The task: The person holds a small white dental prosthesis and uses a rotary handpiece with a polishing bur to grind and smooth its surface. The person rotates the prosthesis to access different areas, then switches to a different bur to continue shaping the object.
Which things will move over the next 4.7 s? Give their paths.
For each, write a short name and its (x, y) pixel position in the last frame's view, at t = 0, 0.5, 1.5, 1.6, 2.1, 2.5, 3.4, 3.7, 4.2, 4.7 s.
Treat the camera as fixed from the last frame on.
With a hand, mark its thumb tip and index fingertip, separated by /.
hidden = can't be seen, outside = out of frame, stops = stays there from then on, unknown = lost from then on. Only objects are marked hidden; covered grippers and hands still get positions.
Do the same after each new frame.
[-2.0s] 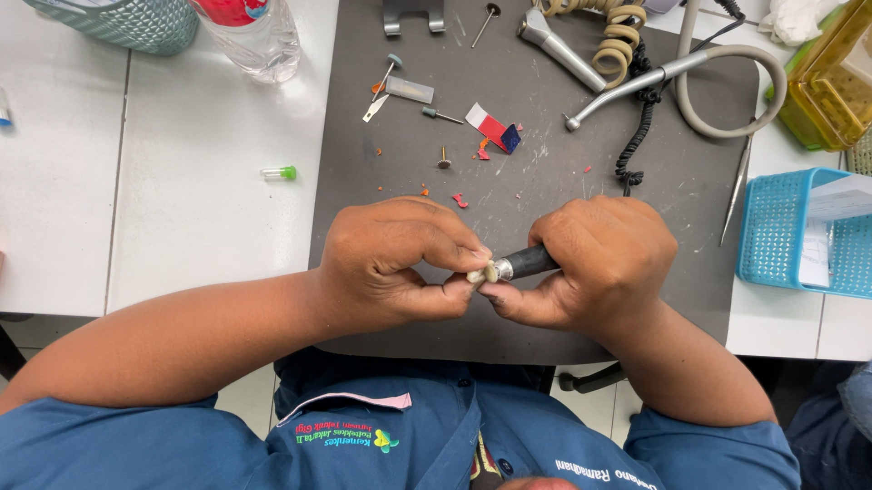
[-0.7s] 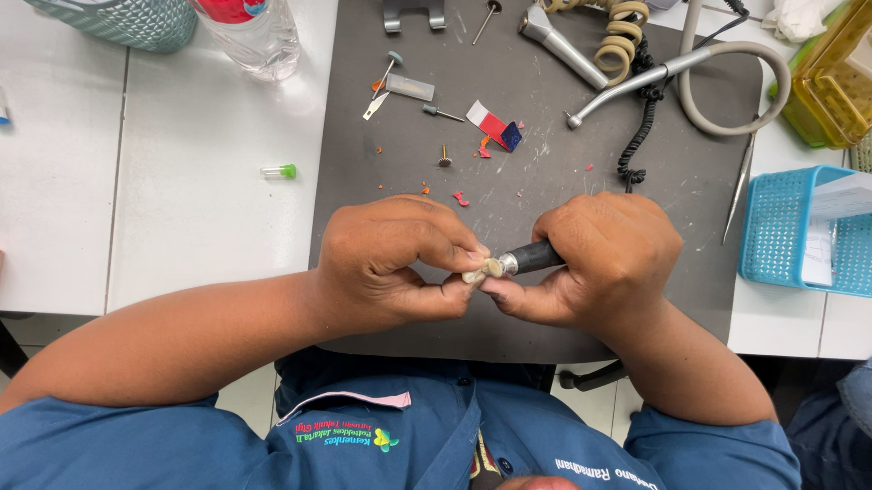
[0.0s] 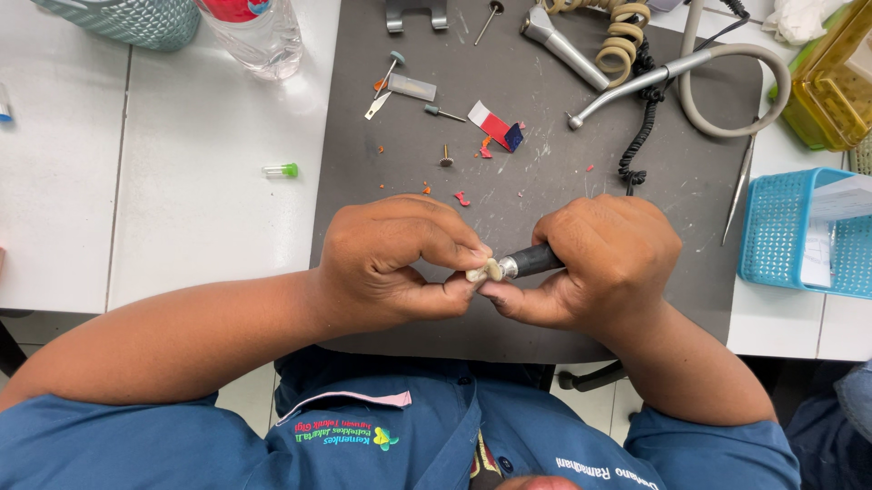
small white dental prosthesis: (478, 274) (479, 275) (483, 244) (483, 242) (487, 245) (494, 279) (501, 261) (502, 270) (486, 256) (488, 264)
black rotary handpiece with polishing bur: (534, 260) (532, 261) (561, 257) (560, 258) (569, 283) (555, 307) (549, 289) (554, 294) (581, 243) (542, 253)
left hand: (473, 276)/(467, 264) (473, 279)/(469, 264) (469, 257)/(481, 239) (469, 256)/(483, 235) (474, 254)/(492, 237) (485, 283)/(497, 268) (485, 277)/(497, 251) (488, 285)/(497, 261) (473, 271)/(474, 251) (478, 277)/(472, 256)
right hand: (481, 270)/(553, 250) (480, 275)/(553, 250) (502, 279)/(559, 249) (501, 281)/(557, 253) (504, 269)/(533, 237) (495, 306)/(498, 255) (494, 278)/(524, 251) (492, 296)/(525, 257) (500, 286)/(574, 233) (480, 287)/(567, 249)

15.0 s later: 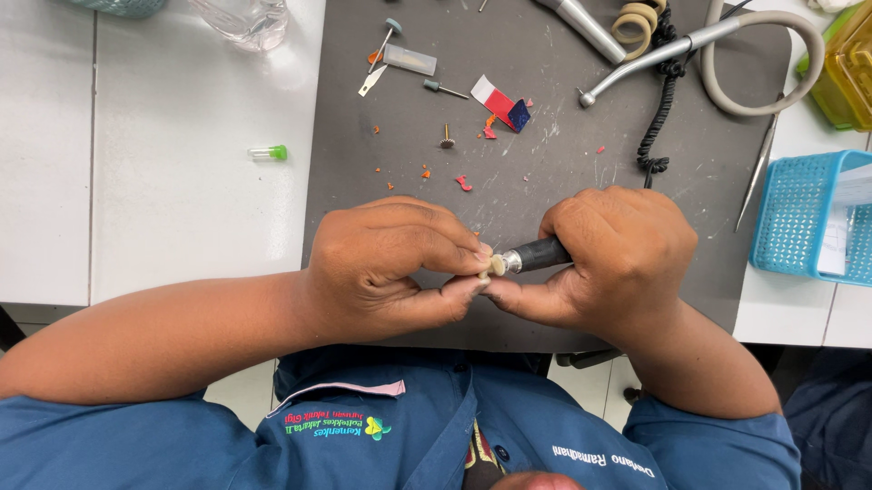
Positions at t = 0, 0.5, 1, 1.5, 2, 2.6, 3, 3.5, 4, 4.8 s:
black rotary handpiece with polishing bur: (540, 253) (540, 254) (535, 260) (537, 255) (566, 244) (557, 257) (549, 254) (551, 257) (544, 258) (538, 257)
right hand: (480, 271)/(565, 247) (481, 269)/(564, 248) (479, 274)/(562, 249) (481, 273)/(562, 246) (489, 261)/(585, 231) (487, 279)/(576, 246) (484, 277)/(571, 243) (481, 275)/(571, 245) (484, 273)/(569, 249) (480, 273)/(565, 249)

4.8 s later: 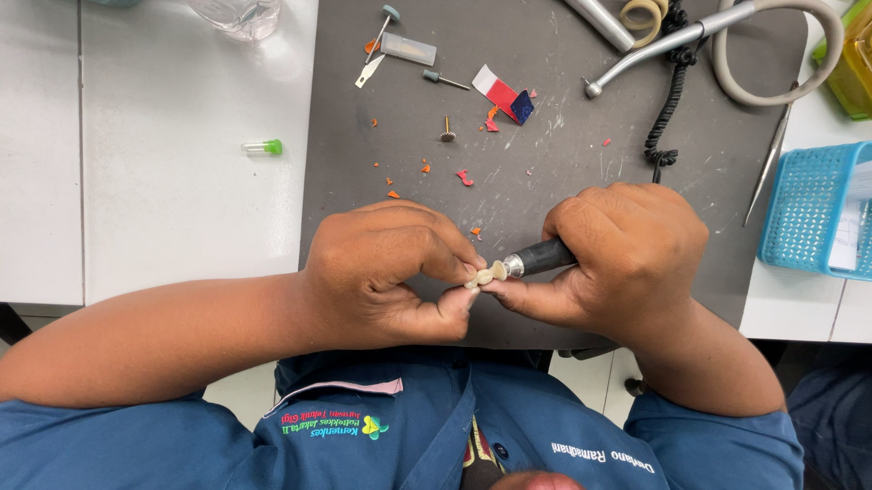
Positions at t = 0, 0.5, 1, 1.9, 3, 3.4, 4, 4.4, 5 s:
small white dental prosthesis: (484, 276) (482, 274) (481, 262) (520, 191) (610, 271) (612, 270) (601, 268) stops
black rotary handpiece with polishing bur: (542, 256) (544, 255) (552, 245) (606, 138) (656, 230) (654, 234) (643, 235) stops
left hand: (473, 293)/(453, 280) (470, 291)/(451, 279) (459, 277)/(443, 264) (500, 210)/(500, 196) (573, 281)/(598, 282) (580, 309)/(607, 288) (572, 309)/(604, 286) (570, 304)/(598, 284) (564, 303)/(595, 285)
right hand: (481, 273)/(571, 248) (483, 269)/(573, 244) (487, 256)/(578, 231) (558, 149)/(610, 140) (590, 242)/(685, 209) (579, 249)/(685, 215) (581, 249)/(680, 214) (582, 249)/(681, 215) (574, 251)/(676, 217)

